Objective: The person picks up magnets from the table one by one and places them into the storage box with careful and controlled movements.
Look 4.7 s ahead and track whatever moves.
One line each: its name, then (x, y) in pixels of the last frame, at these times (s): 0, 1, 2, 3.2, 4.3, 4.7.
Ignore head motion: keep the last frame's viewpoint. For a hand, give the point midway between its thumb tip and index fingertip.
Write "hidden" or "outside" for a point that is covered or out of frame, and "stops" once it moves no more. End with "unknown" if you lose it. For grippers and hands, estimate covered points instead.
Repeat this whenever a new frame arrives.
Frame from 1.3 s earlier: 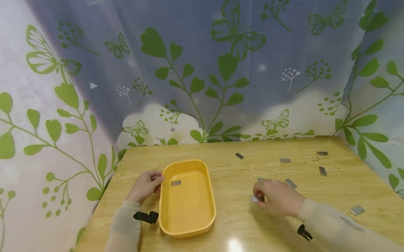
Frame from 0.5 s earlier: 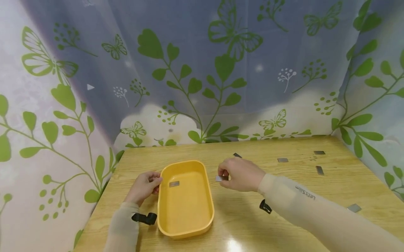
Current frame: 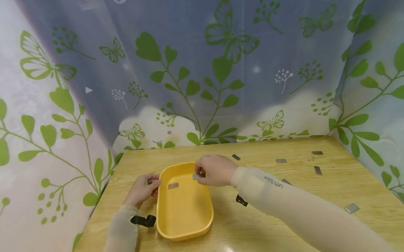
small rectangular silver magnet: (197, 176) (181, 170) (176, 175) (179, 182) (184, 181) (184, 181)
right hand: (199, 177) (185, 168) (180, 173) (184, 175) (182, 170) (197, 167)

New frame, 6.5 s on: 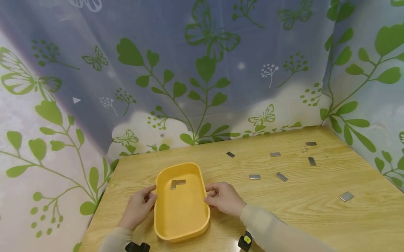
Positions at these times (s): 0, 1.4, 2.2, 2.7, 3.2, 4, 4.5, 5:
yellow plastic storage box: (182, 202) (217, 194) stops
left hand: (160, 187) (192, 177) stops
right hand: (204, 191) (238, 188) (238, 186) (250, 173) (252, 171) (250, 174) (251, 175) (251, 177)

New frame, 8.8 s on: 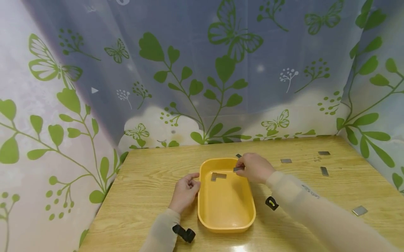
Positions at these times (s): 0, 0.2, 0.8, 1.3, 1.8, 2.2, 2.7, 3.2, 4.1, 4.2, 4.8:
small rectangular silver magnet: (238, 169) (231, 171) (216, 178) (211, 183) (210, 186) (210, 190) (211, 191) (210, 191) (211, 185) stops
right hand: (235, 169) (229, 171) (215, 177) (210, 182) (209, 183) (210, 187) (210, 187) (210, 187) (211, 180) (211, 179) (224, 160)

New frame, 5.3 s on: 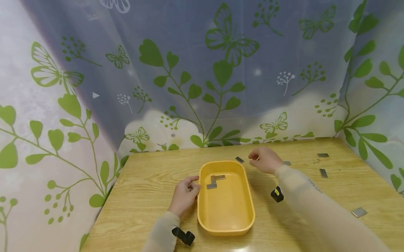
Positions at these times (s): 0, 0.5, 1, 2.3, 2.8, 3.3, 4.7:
small rectangular dark gray magnet: (239, 160) (239, 160) (239, 160) (243, 164) (248, 171) (253, 179) (270, 204)
right hand: (247, 158) (248, 161) (241, 160) (243, 166) (248, 175) (251, 181) (268, 207)

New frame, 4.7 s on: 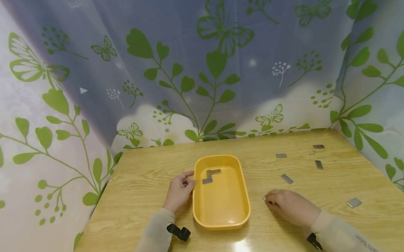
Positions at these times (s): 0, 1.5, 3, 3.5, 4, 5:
small rectangular dark gray magnet: (266, 198) (266, 199) (272, 197) (273, 199) (273, 200) (247, 180)
right hand: (263, 201) (265, 199) (264, 194) (266, 198) (268, 200) (246, 179)

